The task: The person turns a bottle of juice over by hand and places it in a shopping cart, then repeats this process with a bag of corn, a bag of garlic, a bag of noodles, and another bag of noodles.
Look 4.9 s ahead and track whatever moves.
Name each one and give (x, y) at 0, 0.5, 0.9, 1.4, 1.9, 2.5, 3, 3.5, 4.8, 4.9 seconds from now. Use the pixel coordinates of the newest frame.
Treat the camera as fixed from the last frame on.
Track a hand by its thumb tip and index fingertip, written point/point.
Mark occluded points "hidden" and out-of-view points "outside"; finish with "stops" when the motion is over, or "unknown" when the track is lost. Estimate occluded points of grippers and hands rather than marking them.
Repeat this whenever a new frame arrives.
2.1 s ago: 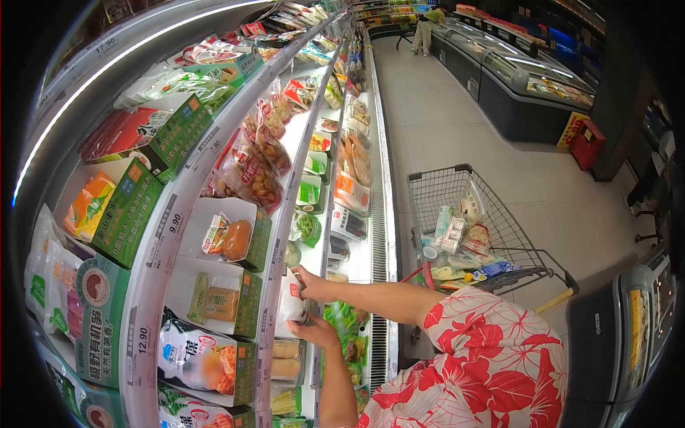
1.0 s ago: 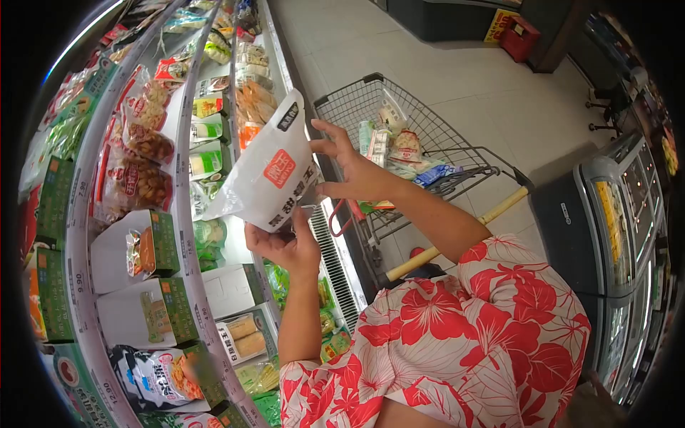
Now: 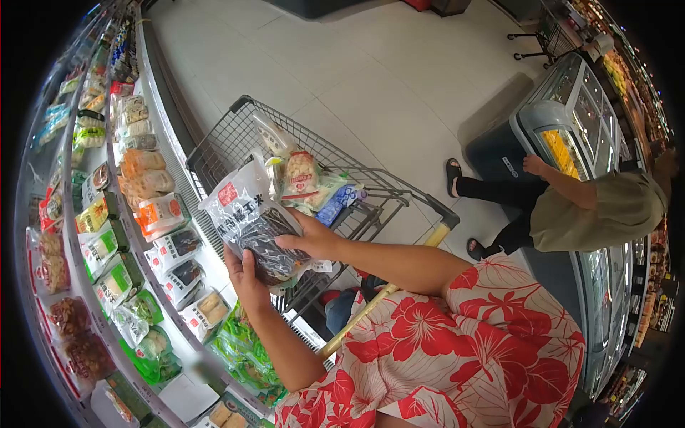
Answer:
white bag of black corn: (257, 227) (251, 222) (242, 230) (240, 235) (233, 229) (225, 255) (226, 233) (224, 228) (232, 228) (231, 227)
left hand: (247, 253)/(229, 235) (257, 264)/(222, 242) (255, 270)/(218, 248) (252, 272)/(215, 248) (287, 267)/(228, 246) (218, 285)/(226, 252) (233, 270)/(222, 245) (234, 275)/(219, 247) (226, 264)/(222, 242) (226, 263)/(223, 242)
right hand: (275, 242)/(268, 214) (274, 239)/(260, 216) (274, 246)/(256, 213) (279, 241)/(263, 215) (273, 272)/(260, 223) (270, 270)/(254, 245) (271, 252)/(259, 226) (276, 230)/(265, 220) (279, 209)/(267, 217) (275, 223)/(266, 221)

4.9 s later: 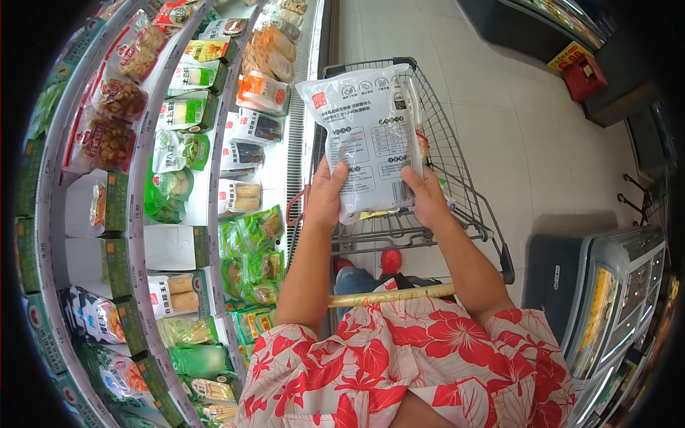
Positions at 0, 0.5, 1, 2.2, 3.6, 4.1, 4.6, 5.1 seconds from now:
white bag of black corn: (367, 141) (372, 140) (373, 135) (364, 168) (353, 151) (197, 230) (172, 247) hidden
left hand: (343, 163)/(347, 147) (344, 166)/(339, 151) (395, 193)/(349, 145) (348, 163)/(363, 164) (349, 168)/(352, 151) (198, 246)/(195, 234) (155, 255)/(153, 255) (141, 219)/(142, 215)
right hand: (407, 167)/(393, 161) (391, 195)/(398, 160) (381, 190)/(398, 158) (387, 181)/(383, 179) (383, 183)/(381, 168) (218, 230)/(221, 222) (169, 248)/(163, 236) (149, 227)/(149, 220)

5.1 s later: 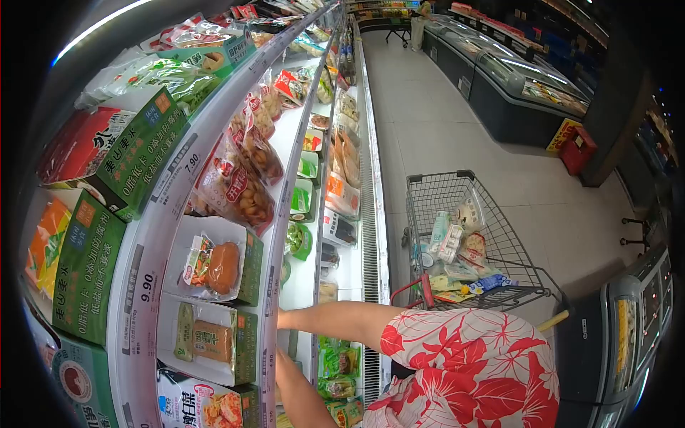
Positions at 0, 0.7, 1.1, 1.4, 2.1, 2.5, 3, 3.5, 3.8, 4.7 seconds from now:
wire shopping cart: (466, 244) (466, 244) (466, 244) (466, 244) (466, 254) (466, 253) (471, 247) (475, 228) (470, 207) (472, 168)
left hand: (261, 295)/(252, 291) (251, 304)/(241, 303) (256, 319)/(244, 323) (263, 322)/(249, 327) (471, 327)/(464, 304) (472, 327)/(462, 301) (469, 314)/(459, 290) (473, 280)/(464, 260) (475, 252)/(470, 240) (467, 198)/(464, 194)
right hand: (260, 306)/(255, 298) (250, 291)/(246, 284) (257, 338)/(253, 332) (337, 330)/(330, 322) (513, 282)/(512, 276) (509, 283)/(508, 281) (510, 273)/(510, 274) (509, 242)/(510, 245) (504, 221)/(505, 224) (496, 176)/(497, 180)

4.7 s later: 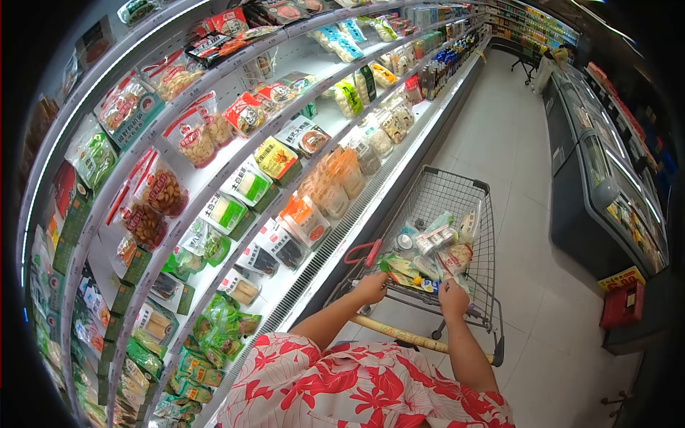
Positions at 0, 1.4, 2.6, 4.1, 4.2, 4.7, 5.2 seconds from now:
clear and red bag of peeled garlic: (456, 258) (456, 258) (463, 240) (383, 166) (350, 174) (315, 172) (301, 180)
wire shopping cart: (439, 248) (448, 213) stops
left hand: (384, 289)/(386, 281) (446, 235)/(445, 240) (467, 233)/(468, 233) (352, 209)/(328, 168) (327, 198)/(322, 165) (276, 187)/(304, 166) (276, 190)/(289, 188)
right hand: (445, 282)/(448, 286) (477, 242)/(474, 248) (480, 240)/(479, 239) (349, 182)/(349, 179) (331, 180)/(333, 170) (319, 181)/(323, 170) (308, 191)/(312, 176)

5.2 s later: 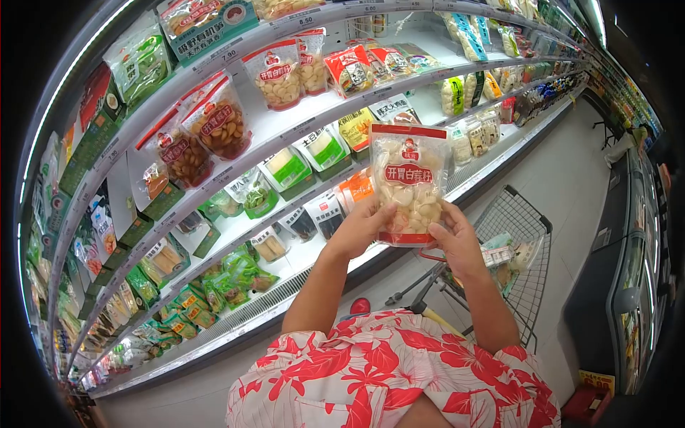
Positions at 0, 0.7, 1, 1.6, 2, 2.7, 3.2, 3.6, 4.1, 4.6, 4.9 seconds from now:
clear and red bag of peeled garlic: (408, 185) (310, 106) (286, 97) (278, 83) (277, 86) (266, 84) stops
wire shopping cart: (503, 262) (503, 262) (503, 262) (503, 262) (503, 262) (503, 262) (516, 274) (526, 270) (536, 244) (551, 219) (560, 212)
left hand: (394, 203)/(402, 198) (306, 131)/(298, 121) (281, 114)/(280, 110) (271, 96)/(268, 90) (278, 106)/(249, 103) (465, 313)/(478, 289) (479, 298)/(472, 287) (499, 286)/(493, 287) (522, 259)/(516, 261) (543, 229)/(538, 231) (556, 220)/(551, 222)
right hand: (433, 224)/(434, 199) (328, 132)/(330, 120) (303, 112)/(306, 107) (286, 93)/(290, 83) (296, 103)/(308, 88) (509, 347)/(519, 345) (534, 363)/(540, 363) (543, 353)/(554, 348) (550, 318)/(560, 307) (570, 282)/(577, 274) (582, 268)/(585, 260)

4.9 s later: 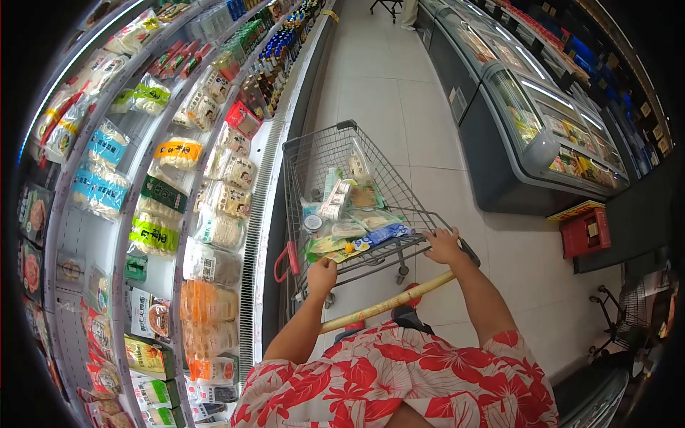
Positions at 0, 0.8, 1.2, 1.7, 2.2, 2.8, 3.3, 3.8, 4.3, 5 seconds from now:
wire shopping cart: (348, 203) (379, 137) (376, 114) (378, 95) (382, 84) (367, 87) (373, 77) (364, 75) (334, 78) (290, 59)
left hand: (333, 262)/(332, 264) (380, 184)/(382, 189) (392, 155)/(393, 162) (407, 127)/(409, 133) (419, 106)/(422, 111) (417, 90)/(419, 94) (417, 76)/(419, 79) (403, 70)/(406, 72) (378, 76)/(380, 78) (301, 67)/(300, 70)
right hand: (426, 254)/(425, 233) (447, 162)/(436, 150) (446, 132)/(434, 123) (438, 103)/(426, 98) (427, 82)/(415, 81) (407, 65)/(396, 67) (385, 59)/(377, 63) (360, 61)/(354, 65) (328, 68)/(325, 73) (301, 77)/(295, 83)

